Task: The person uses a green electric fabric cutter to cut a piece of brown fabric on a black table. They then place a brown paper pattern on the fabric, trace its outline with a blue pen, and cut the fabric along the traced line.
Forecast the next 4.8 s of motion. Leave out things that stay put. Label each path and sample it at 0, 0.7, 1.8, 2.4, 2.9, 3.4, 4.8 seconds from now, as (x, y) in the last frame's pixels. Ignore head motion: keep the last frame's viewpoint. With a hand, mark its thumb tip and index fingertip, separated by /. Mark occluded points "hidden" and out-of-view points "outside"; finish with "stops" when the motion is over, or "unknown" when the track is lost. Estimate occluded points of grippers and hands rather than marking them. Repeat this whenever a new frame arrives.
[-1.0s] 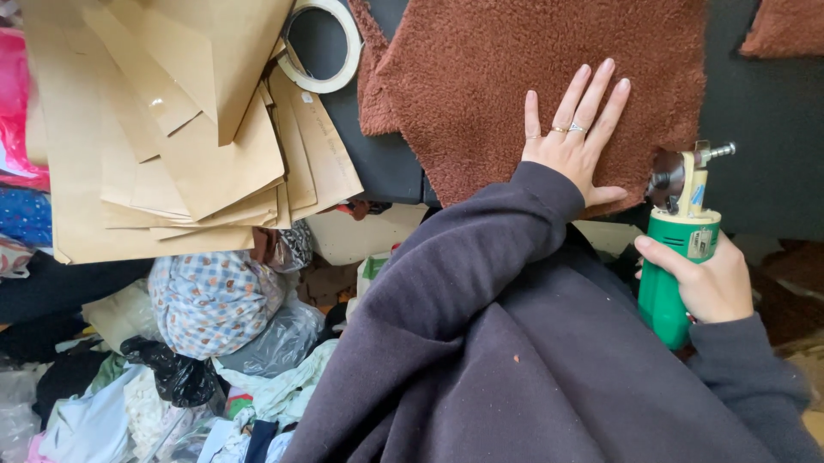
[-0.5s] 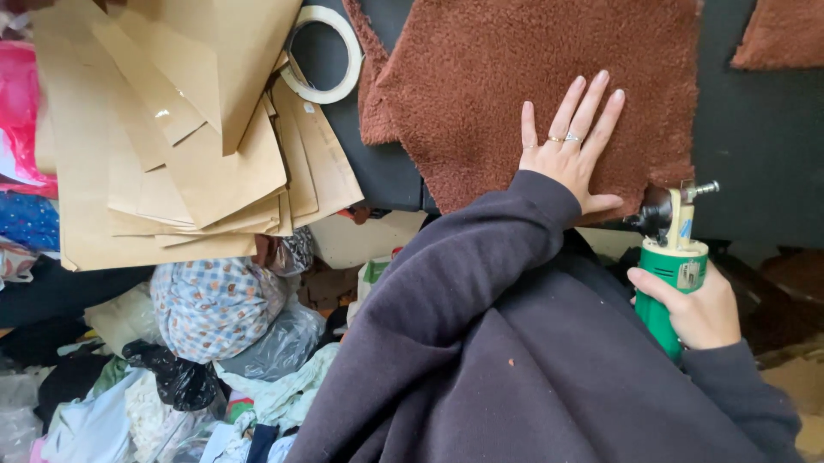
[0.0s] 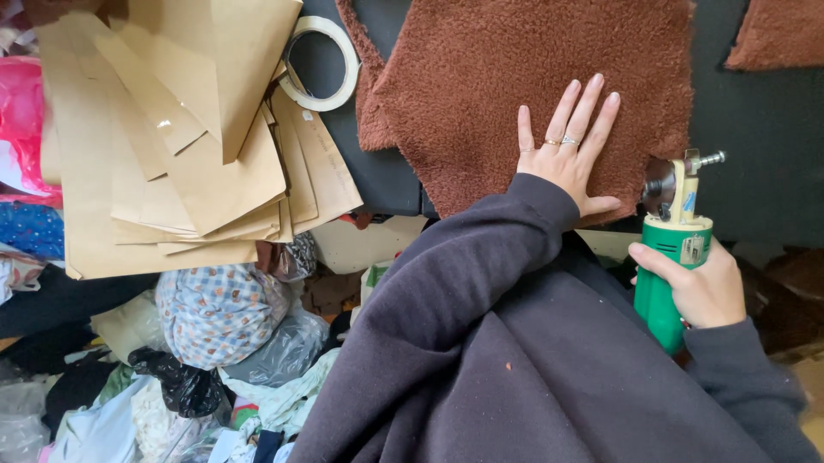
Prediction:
green electric fabric cutter: (672, 251) (671, 248) (697, 300) (680, 282) (676, 250) (683, 224) (712, 139)
left hand: (615, 208)/(615, 97) (615, 211)/(615, 98) (613, 169)/(643, 99) (600, 202)/(625, 179) (605, 209)/(629, 188) stops
right hand: (638, 251)/(653, 240) (637, 247)/(652, 235) (664, 312)/(681, 297) (652, 296)/(661, 279) (643, 259)/(668, 236) (648, 229)/(672, 211) (676, 148)/(690, 136)

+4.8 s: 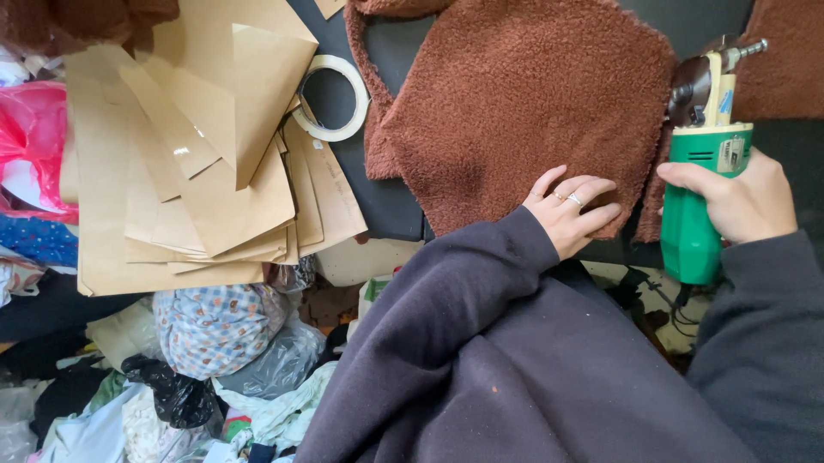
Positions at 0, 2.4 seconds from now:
large brown fleece piece: (528, 109) (672, 115)
brown fleece offcut strip: (377, 95) (409, 16)
left hand: (597, 227)/(618, 208) (423, 67)/(400, 58)
right hand: (669, 172)/(683, 161) (780, 144)/(761, 135)

